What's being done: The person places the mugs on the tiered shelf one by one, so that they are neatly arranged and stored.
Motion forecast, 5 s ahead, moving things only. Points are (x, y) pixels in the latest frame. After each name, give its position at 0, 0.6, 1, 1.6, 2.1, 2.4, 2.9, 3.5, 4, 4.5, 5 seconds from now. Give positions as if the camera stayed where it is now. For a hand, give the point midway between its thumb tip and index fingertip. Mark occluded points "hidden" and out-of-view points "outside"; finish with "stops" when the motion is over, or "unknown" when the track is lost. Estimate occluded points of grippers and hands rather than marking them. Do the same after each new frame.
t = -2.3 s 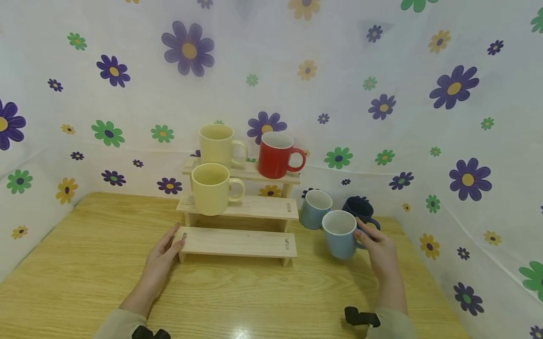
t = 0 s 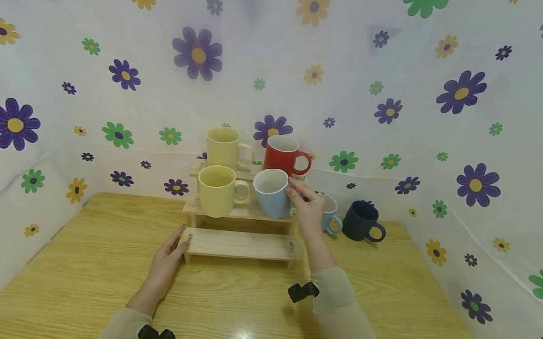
light blue mug: (326, 213) (326, 213) (326, 213) (326, 213) (326, 213) (326, 213) (326, 213) (319, 214) (320, 214) (321, 217) (318, 225)
right hand: (289, 183) (298, 185) (301, 187) (301, 188) (304, 193) (313, 199) (327, 204) (331, 206) (332, 209) (332, 213) (331, 221)

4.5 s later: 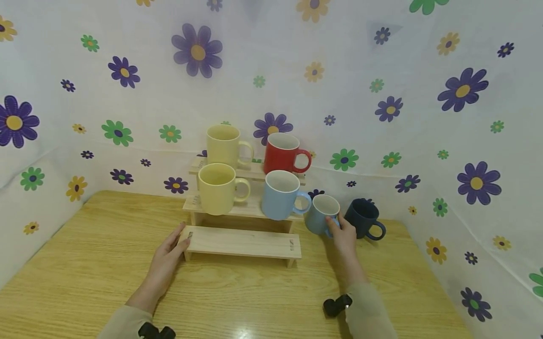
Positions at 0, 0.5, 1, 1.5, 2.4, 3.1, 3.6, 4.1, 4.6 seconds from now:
light blue mug: (322, 215) (319, 223) (320, 226) (325, 228) (322, 235) (285, 237) (253, 232) (224, 232) (211, 230)
right hand: (333, 212) (331, 220) (333, 220) (340, 217) (337, 222) (301, 223) (269, 220) (242, 221) (229, 218)

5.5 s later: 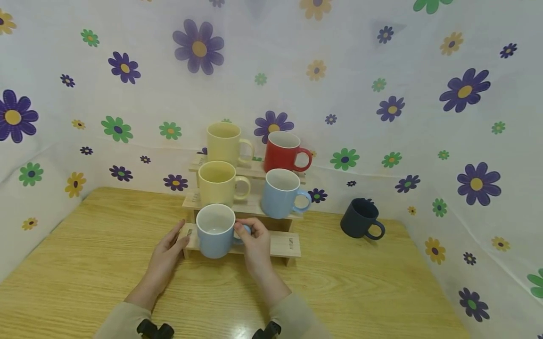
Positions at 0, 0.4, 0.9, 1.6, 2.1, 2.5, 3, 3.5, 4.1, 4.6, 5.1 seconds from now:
dark navy mug: (359, 218) (359, 218) (359, 218) (359, 218) (359, 218) (359, 218) (359, 218) (359, 218) (362, 220) (360, 221) (354, 228)
right hand: (238, 221) (239, 221) (239, 224) (256, 232) (311, 216) (352, 209) (374, 213) (374, 212) (374, 211) (371, 212) (367, 216)

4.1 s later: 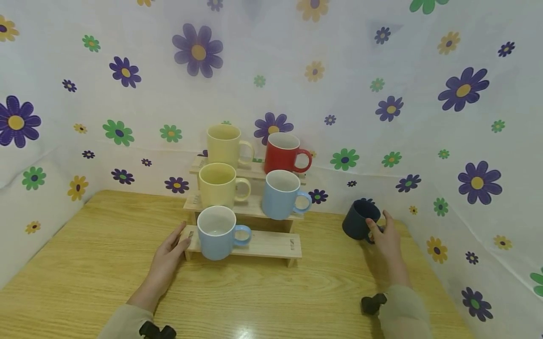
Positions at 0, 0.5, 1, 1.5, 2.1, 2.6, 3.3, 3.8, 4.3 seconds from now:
dark navy mug: (361, 219) (359, 221) (354, 227) (343, 231) (311, 239) (287, 239) (277, 236) stops
right hand: (375, 211) (372, 212) (368, 216) (358, 219) (329, 227) (304, 226) (294, 224) stops

